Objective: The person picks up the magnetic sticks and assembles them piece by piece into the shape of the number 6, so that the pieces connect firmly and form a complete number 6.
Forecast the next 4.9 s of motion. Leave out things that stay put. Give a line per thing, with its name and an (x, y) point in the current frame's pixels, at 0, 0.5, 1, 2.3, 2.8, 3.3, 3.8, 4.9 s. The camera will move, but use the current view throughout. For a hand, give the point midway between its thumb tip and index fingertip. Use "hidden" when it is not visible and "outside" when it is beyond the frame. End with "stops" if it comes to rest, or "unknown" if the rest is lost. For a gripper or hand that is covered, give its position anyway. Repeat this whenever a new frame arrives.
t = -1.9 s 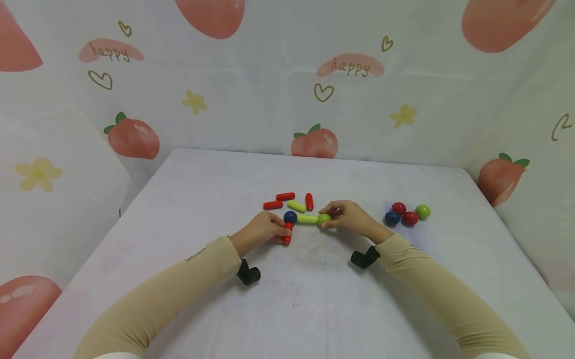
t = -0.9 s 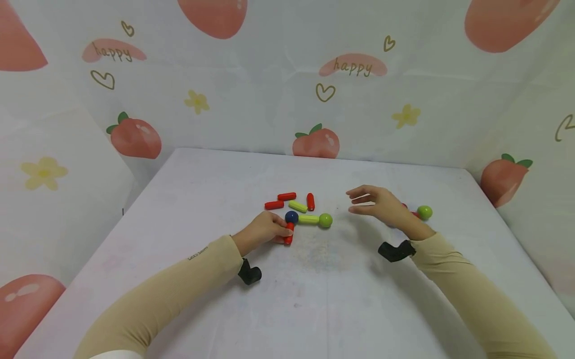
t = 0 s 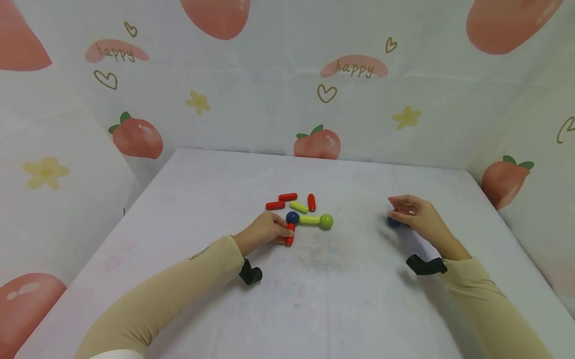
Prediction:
blue magnetic ball: (394, 220) (391, 223) (390, 227) (353, 223) (323, 237) (300, 250) (292, 253) (289, 249)
right hand: (388, 208) (388, 217) (384, 225) (348, 222) (317, 237) (294, 251) (287, 254) (285, 251)

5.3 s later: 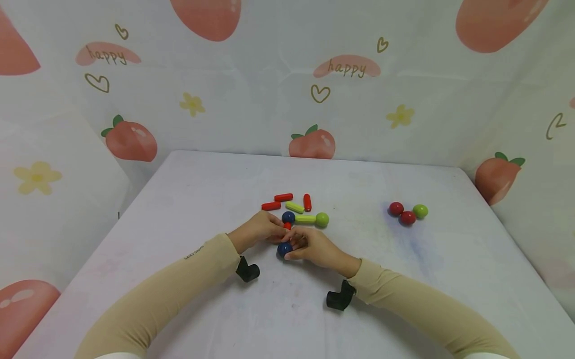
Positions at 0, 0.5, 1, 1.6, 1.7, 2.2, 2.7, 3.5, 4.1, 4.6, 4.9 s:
red magnetic stick: (270, 206) (270, 206) (270, 206) (270, 206) (270, 206) (270, 206) (272, 206) (270, 203) (270, 211) (270, 257) (271, 276)
left hand: (285, 231) (285, 231) (285, 231) (269, 196) (264, 187) (264, 197) (268, 207) (268, 207) (266, 215) (269, 260) (269, 279)

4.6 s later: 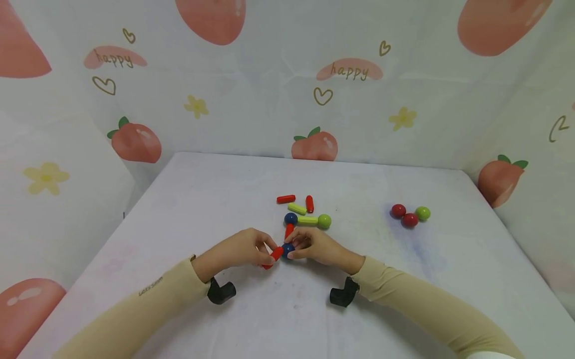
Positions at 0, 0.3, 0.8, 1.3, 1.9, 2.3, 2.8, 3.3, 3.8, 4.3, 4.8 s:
red magnetic stick: (273, 257) (274, 276) (281, 274) (285, 271) stops
left hand: (272, 260) (272, 279) (279, 277) (282, 274) stops
right hand: (283, 251) (284, 251) (284, 251) (284, 250) (284, 250) (283, 250) (287, 249) (320, 216) (378, 191) (416, 200) (414, 213)

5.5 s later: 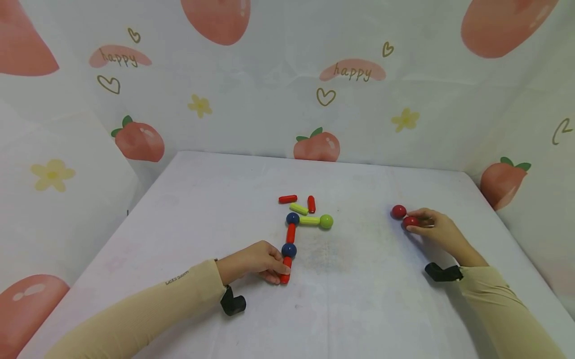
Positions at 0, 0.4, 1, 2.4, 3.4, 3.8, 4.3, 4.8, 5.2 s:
red magnetic ball: (411, 223) (410, 224) (412, 220) (355, 230) (305, 273) (293, 283) (289, 286) (287, 291) (283, 291)
right hand: (407, 223) (407, 223) (408, 219) (351, 231) (299, 275) (289, 285) (286, 289) (284, 294) (281, 293)

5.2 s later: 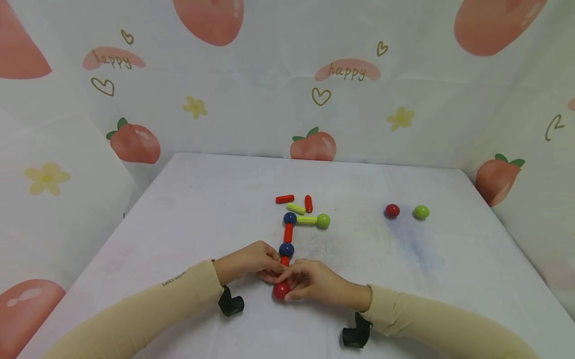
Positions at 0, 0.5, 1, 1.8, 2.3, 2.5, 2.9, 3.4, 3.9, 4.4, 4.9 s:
right hand: (279, 293) (279, 293) (279, 293) (288, 272) (303, 212) (308, 196) (309, 188) (305, 195) (303, 201) (304, 200) (308, 190)

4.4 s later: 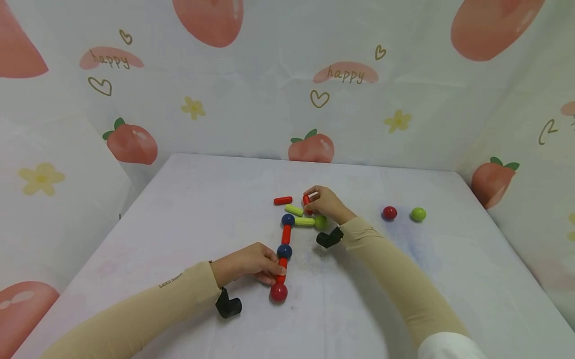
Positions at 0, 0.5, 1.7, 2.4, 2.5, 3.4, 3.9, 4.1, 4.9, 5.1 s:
red magnetic stick: (307, 203) (311, 196) (304, 252) stops
right hand: (302, 201) (307, 192) (299, 254) (297, 258) (296, 258) (296, 256) (296, 256) (296, 256) (297, 221) (297, 201)

